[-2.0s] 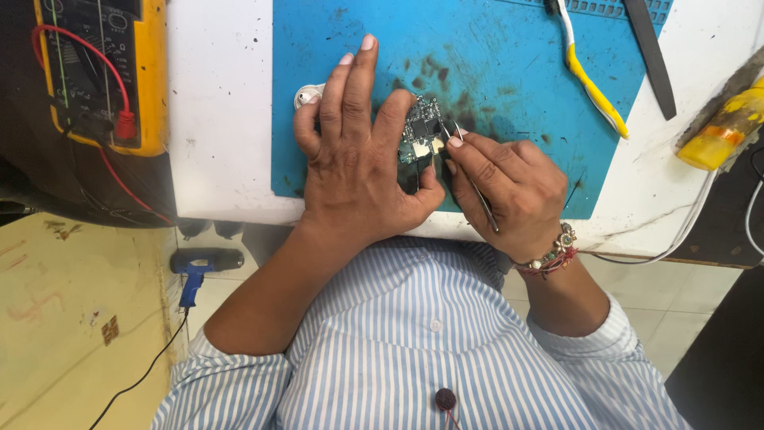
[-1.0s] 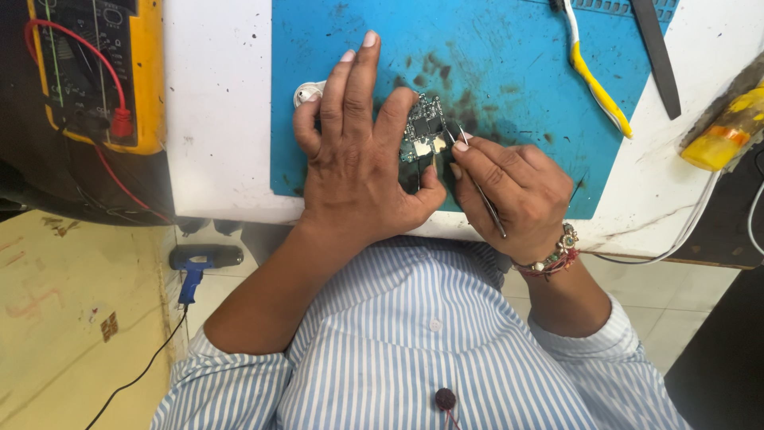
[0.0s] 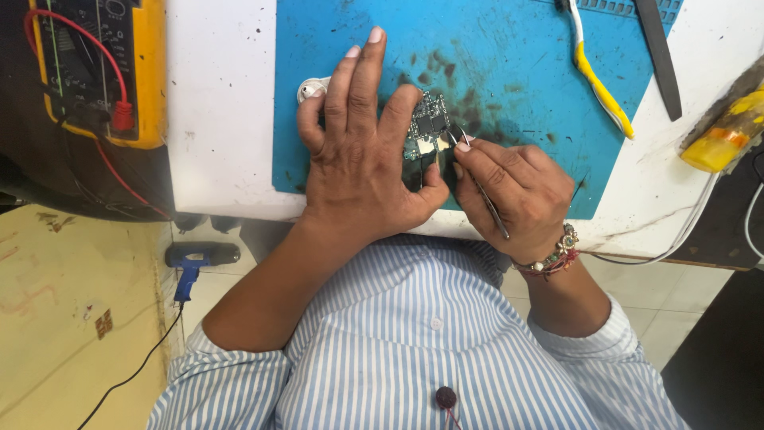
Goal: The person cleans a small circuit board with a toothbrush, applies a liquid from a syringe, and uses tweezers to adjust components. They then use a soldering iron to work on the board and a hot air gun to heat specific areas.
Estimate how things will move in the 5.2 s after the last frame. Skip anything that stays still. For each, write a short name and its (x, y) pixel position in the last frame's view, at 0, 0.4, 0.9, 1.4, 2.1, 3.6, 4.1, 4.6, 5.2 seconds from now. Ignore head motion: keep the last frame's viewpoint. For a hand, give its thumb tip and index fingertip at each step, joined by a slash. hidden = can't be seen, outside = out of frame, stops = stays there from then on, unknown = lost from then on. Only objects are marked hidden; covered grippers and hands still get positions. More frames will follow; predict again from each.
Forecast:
small green circuit board: (429, 125) (428, 125) (430, 124) (430, 124) (431, 123) (443, 138) stops
left hand: (424, 164)/(411, 95) (426, 163)/(410, 95) (426, 164)/(410, 94) (427, 162)/(411, 94) (431, 160)/(408, 97) (435, 172)/(424, 118) (434, 170)/(428, 127) stops
right hand: (463, 169)/(462, 146) (462, 172)/(461, 146) (470, 166)/(470, 146) (460, 170)/(461, 146) (472, 161)/(477, 141) (463, 167)/(466, 141) (460, 167)/(462, 143) stops

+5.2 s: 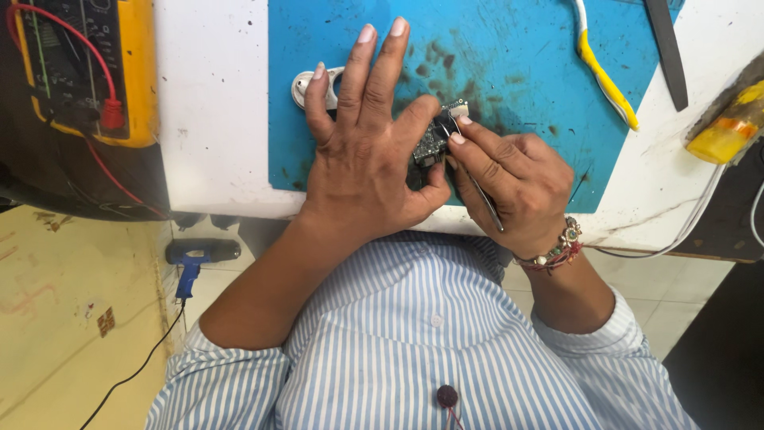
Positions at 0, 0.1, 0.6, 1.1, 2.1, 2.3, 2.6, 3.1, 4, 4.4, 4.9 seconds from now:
small green circuit board: (438, 133) (438, 132) (440, 131) (442, 124) (442, 122) (443, 120) (445, 124) (447, 124) (441, 124) (443, 123) (454, 128)
curved metal tweezers: (474, 180) (474, 178) (497, 178) (492, 207) (543, 56) stops
yellow and white toothbrush: (585, 50) (585, 50) (585, 50) (585, 50) (574, 40) (572, 41) (587, 68) (484, 142) (494, 149) (484, 156) (555, 48)
left hand: (435, 161)/(429, 117) (435, 163)/(427, 119) (430, 160)/(425, 116) (442, 162)/(441, 151) (453, 158)/(417, 97) (447, 154)/(421, 98) (442, 158)/(419, 101) (444, 158)/(422, 107) (440, 157)/(418, 110) (439, 159)/(417, 109) (430, 155)/(433, 97)
right hand: (453, 161)/(454, 136) (456, 159)/(455, 131) (466, 154)/(476, 128) (460, 189)/(469, 173) (579, 60)/(586, 49) (578, 60)/(583, 46) (593, 82)/(596, 77) (507, 180)/(484, 138) (516, 181)/(490, 136) (511, 189)/(485, 146) (549, 67)/(558, 45)

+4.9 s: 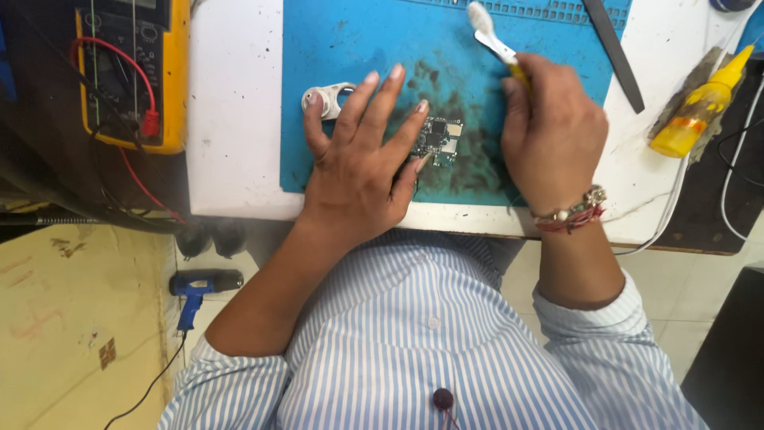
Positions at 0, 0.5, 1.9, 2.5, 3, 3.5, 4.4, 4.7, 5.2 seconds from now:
small green circuit board: (437, 140) (435, 138) (423, 135) (419, 136) stops
curved metal tweezers: (533, 20) (533, 20) (533, 20) (533, 20) (533, 20) (533, 20) (533, 20) (533, 20) (522, 6)
yellow and white toothbrush: (516, 67) (496, 97) (449, 132) (443, 136) (433, 130) (425, 123) (452, 124) (501, 101) (503, 31)
left hand: (418, 166)/(417, 114) (454, 165)/(418, 98) (430, 175)/(408, 93) (430, 174)/(408, 95) (432, 174)/(411, 89) (427, 169)/(405, 83) (423, 169)/(405, 92) (421, 171)/(408, 94) outside
right hand: (515, 84)/(520, 66) (489, 85)/(505, 79) (455, 137)/(501, 105) (455, 126)/(503, 95) (451, 125)/(495, 97) (437, 125)/(486, 99) (444, 137)/(492, 105) (458, 117)/(503, 94) (535, 27)/(543, 10)

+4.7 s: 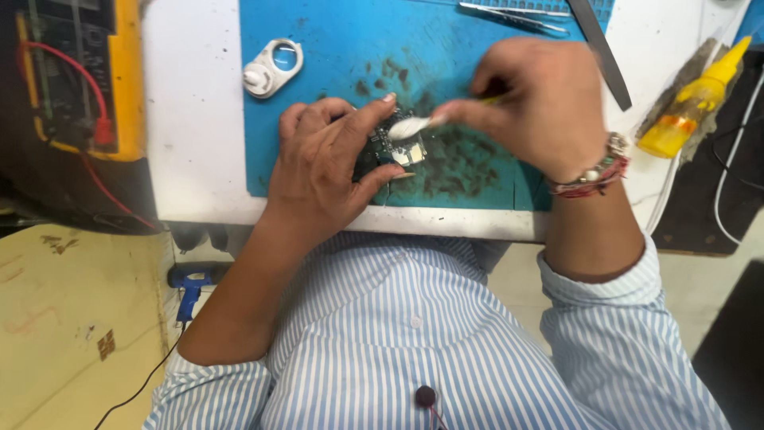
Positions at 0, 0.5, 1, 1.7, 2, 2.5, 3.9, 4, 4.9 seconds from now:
curved metal tweezers: (514, 16) (504, 1) (518, 23) (516, 47) (500, 73) (503, 71) (501, 70) (502, 71) (516, 53)
yellow and white toothbrush: (480, 104) (476, 26) stops
syringe with green and white label: hidden hidden hidden (349, 111) (361, 115) (363, 115) (365, 113) (366, 112) (335, 79)
left hand: (402, 175)/(385, 97) outside outside (356, 125)/(346, 92) (355, 128)/(353, 97) (349, 131)/(351, 99) (338, 139)/(350, 96) (337, 141)/(351, 96) (323, 111)/(313, 66)
right hand: (440, 118)/(486, 94) (517, 25)/(524, 6) (503, 50)/(505, 24) (478, 65)/(488, 40) (472, 87)/(476, 66) (473, 85)/(476, 73) (472, 84)/(475, 72) (471, 84)/(474, 72) (491, 61)/(495, 50)

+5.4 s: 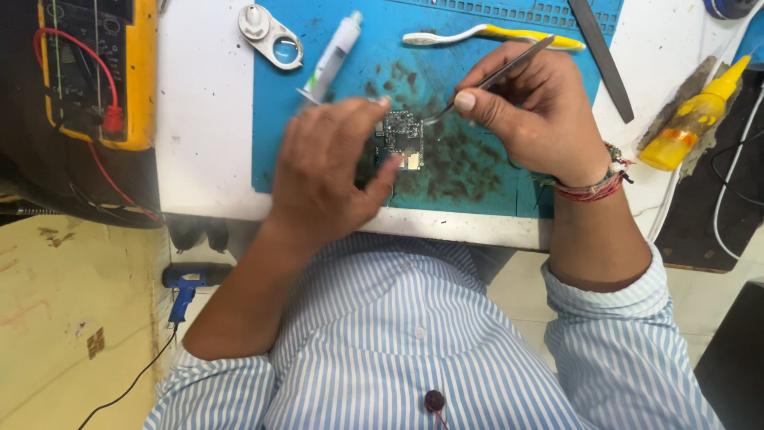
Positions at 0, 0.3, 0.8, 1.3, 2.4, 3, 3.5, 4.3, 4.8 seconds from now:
curved metal tweezers: (493, 79) (481, 84) (475, 90) (474, 90) (471, 94) stops
left hand: (396, 157)/(376, 99) (414, 165)/(377, 91) (419, 171)/(388, 99) (419, 171)/(391, 105) unknown
right hand: (459, 104)/(465, 96) (453, 107)/(460, 102) (444, 112)/(454, 107) (441, 113)/(452, 107) (438, 117)/(451, 111) (437, 119)/(448, 113) (440, 119)/(450, 114) (440, 115)/(451, 108) (442, 116)/(452, 108)

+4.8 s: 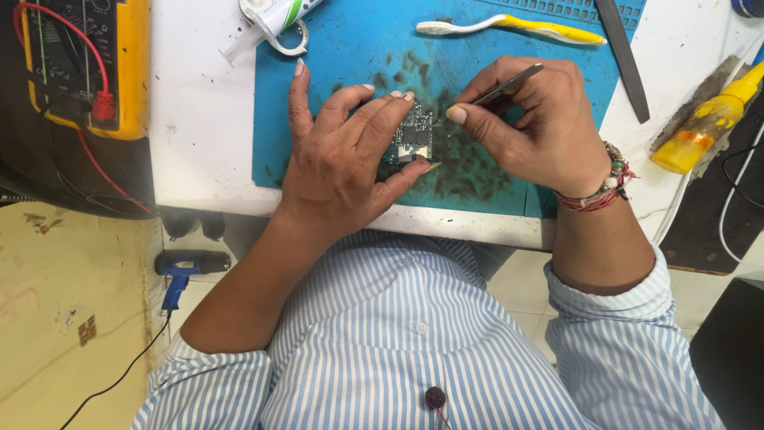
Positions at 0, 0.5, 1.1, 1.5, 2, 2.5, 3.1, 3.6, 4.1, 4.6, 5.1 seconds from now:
small green circuit board: (412, 134) (412, 134) (428, 128) (430, 127) (423, 117) stops
curved metal tweezers: (491, 94) (493, 91) (544, 51) (545, 42) (493, 102) (477, 109) (476, 109) (475, 109) (475, 110) (469, 116) (477, 109)
left hand: (427, 168)/(405, 99) (426, 167)/(407, 95) (397, 163)/(427, 99) (443, 155)/(413, 84) (416, 164)/(391, 80) (418, 161)/(397, 91) stops
right hand: (457, 111)/(468, 104) (458, 105)/(469, 100) (504, 56)/(516, 39) (505, 53)/(517, 32) (457, 121)/(465, 110) (442, 127)/(450, 114) (438, 125)/(447, 112) (436, 125)/(446, 116) (436, 125)/(446, 116) (433, 132)/(442, 117) (438, 126)/(449, 116)

